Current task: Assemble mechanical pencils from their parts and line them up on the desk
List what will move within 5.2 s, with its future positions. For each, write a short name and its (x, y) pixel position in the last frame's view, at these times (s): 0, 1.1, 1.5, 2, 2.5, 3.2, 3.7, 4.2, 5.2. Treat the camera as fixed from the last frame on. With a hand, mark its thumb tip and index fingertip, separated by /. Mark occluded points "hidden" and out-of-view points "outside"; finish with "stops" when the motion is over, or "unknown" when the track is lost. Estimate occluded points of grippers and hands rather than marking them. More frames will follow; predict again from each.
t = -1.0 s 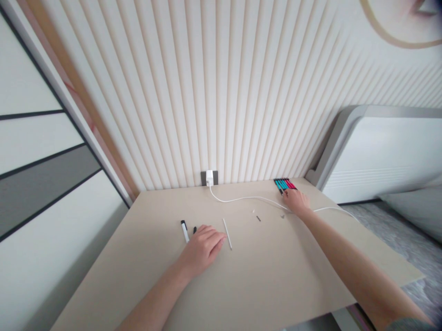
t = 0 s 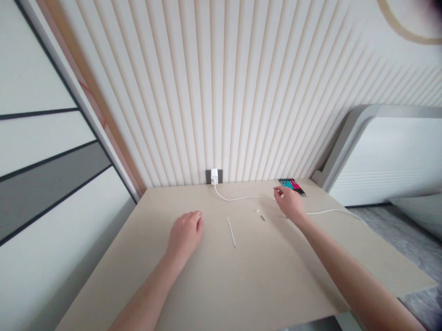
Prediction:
white pencil barrel with black clip: hidden (191, 228) (201, 215) (220, 217) (226, 220) (189, 203) (217, 218) stops
thin white lead tube: (231, 232) (231, 232) (231, 232) (231, 232) (231, 232) (231, 232) (233, 231) (242, 217) (241, 218)
tiny white plastic pencil part: (258, 211) (254, 209) (253, 208) (235, 218) hidden hidden hidden hidden hidden
left hand: (201, 219)/(204, 217) (193, 221)/(192, 220) (200, 212)/(199, 202) (215, 218)/(213, 216) (220, 225)/(221, 219) (194, 209)/(194, 206) (212, 223)/(215, 220) stops
right hand: (277, 192)/(275, 190) (256, 210)/(256, 211) (257, 211)/(252, 209) (239, 220)/(235, 216) (242, 219)/(238, 217) (254, 210)/(250, 209) (236, 233)/(235, 234) (249, 215)/(248, 219) (248, 216)/(246, 219)

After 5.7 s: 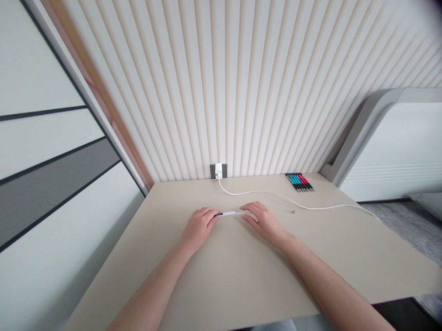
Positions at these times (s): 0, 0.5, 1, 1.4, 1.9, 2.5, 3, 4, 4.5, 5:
white pencil barrel with black clip: (224, 214) (224, 216) (225, 216) (224, 216) (216, 206) (222, 212) stops
thin white lead tube: (242, 211) (241, 213) (242, 213) (240, 215) (230, 193) (240, 208) stops
left hand: (218, 218)/(223, 215) (219, 219)/(223, 216) (219, 219)/(223, 217) (218, 218)/(222, 216) (214, 211)/(216, 209) (217, 216)/(220, 214) stops
right hand: (245, 216)/(241, 212) (249, 212)/(245, 214) (248, 212)/(247, 218) (247, 214)/(243, 211) (265, 211)/(261, 209) (257, 205)/(252, 205) (255, 201)/(251, 201) (255, 202)/(251, 200) (256, 201)/(252, 200) (252, 206)/(250, 203)

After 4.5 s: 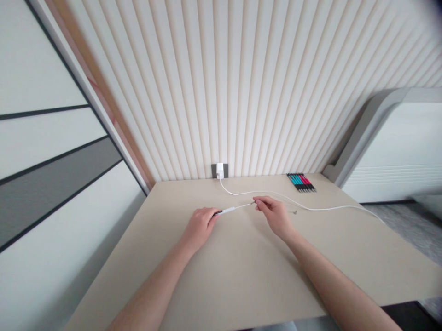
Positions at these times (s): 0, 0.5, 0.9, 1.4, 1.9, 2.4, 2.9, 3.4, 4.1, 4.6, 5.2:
white pencil barrel with black clip: (224, 211) (223, 211) (225, 212) (224, 215) (208, 199) (206, 200) (207, 201) (221, 208) (228, 215) stops
black pencil grip section: hidden hidden hidden hidden (199, 224) (198, 227) (228, 213) (258, 199) (248, 210) (247, 213) (247, 216)
thin white lead tube: (242, 206) (242, 207) (241, 211) (240, 214) (224, 193) (220, 197) (222, 195) (237, 206) hidden hidden hidden
small metal spring: (253, 202) (251, 206) (246, 210) (244, 214) (230, 191) (225, 195) (227, 193) (243, 205) hidden hidden hidden
left hand: (219, 216)/(221, 214) (218, 216)/(221, 213) (218, 216)/(222, 213) (218, 217)/(221, 215) (204, 204)/(207, 201) (200, 203)/(203, 201) (204, 205)/(206, 202) (216, 213)/(218, 211) (222, 220)/(224, 217) stops
right hand: (257, 201)/(253, 200) (254, 206)/(251, 203) (249, 211)/(248, 213) (247, 213)/(247, 218) (246, 214)/(242, 211) (194, 234)/(200, 227) (230, 223)/(218, 216) (260, 201)/(265, 198) (251, 211)/(252, 205) (250, 217)/(250, 214) (247, 220)/(247, 216)

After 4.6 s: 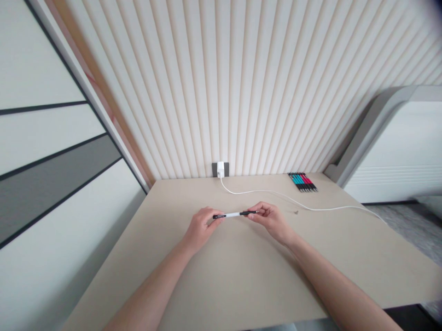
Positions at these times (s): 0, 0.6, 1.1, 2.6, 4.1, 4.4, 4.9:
right hand: (250, 217)/(250, 213) (247, 219)/(247, 216) (252, 208)/(248, 222) (253, 213)/(248, 210) stops

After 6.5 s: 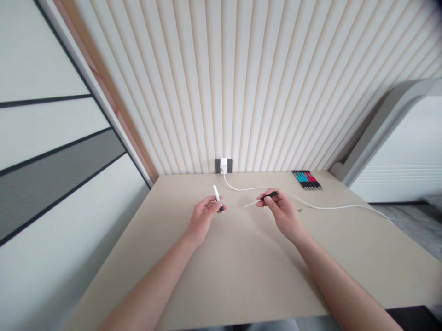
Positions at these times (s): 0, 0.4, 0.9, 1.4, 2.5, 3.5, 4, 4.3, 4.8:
white pencil barrel with black clip: (218, 198) (227, 213) (230, 219) (232, 217) (232, 217) (228, 213) stops
black pencil grip section: (269, 196) (267, 198) (267, 199) (274, 199) (255, 211) (248, 211) stops
left hand: (221, 205)/(223, 201) (228, 217)/(232, 214) (229, 219)/(234, 215) (229, 218)/(232, 216) (230, 220)/(233, 218) (227, 216)/(228, 215) stops
right hand: (267, 198)/(265, 197) (265, 200)/(263, 198) (265, 200)/(262, 199) (271, 201)/(271, 199) (252, 216)/(251, 210) (252, 213)/(247, 207) (251, 217)/(248, 209) (253, 210)/(253, 225) (250, 215)/(247, 216)

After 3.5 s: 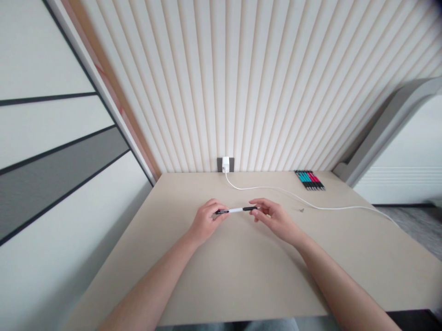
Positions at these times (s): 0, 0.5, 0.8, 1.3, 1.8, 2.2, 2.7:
right hand: (254, 211)/(249, 205) (252, 215)/(250, 207) (255, 208)/(254, 223) (251, 213)/(249, 214) (251, 215)/(249, 219) (252, 213)/(249, 218) (297, 202)/(300, 198)

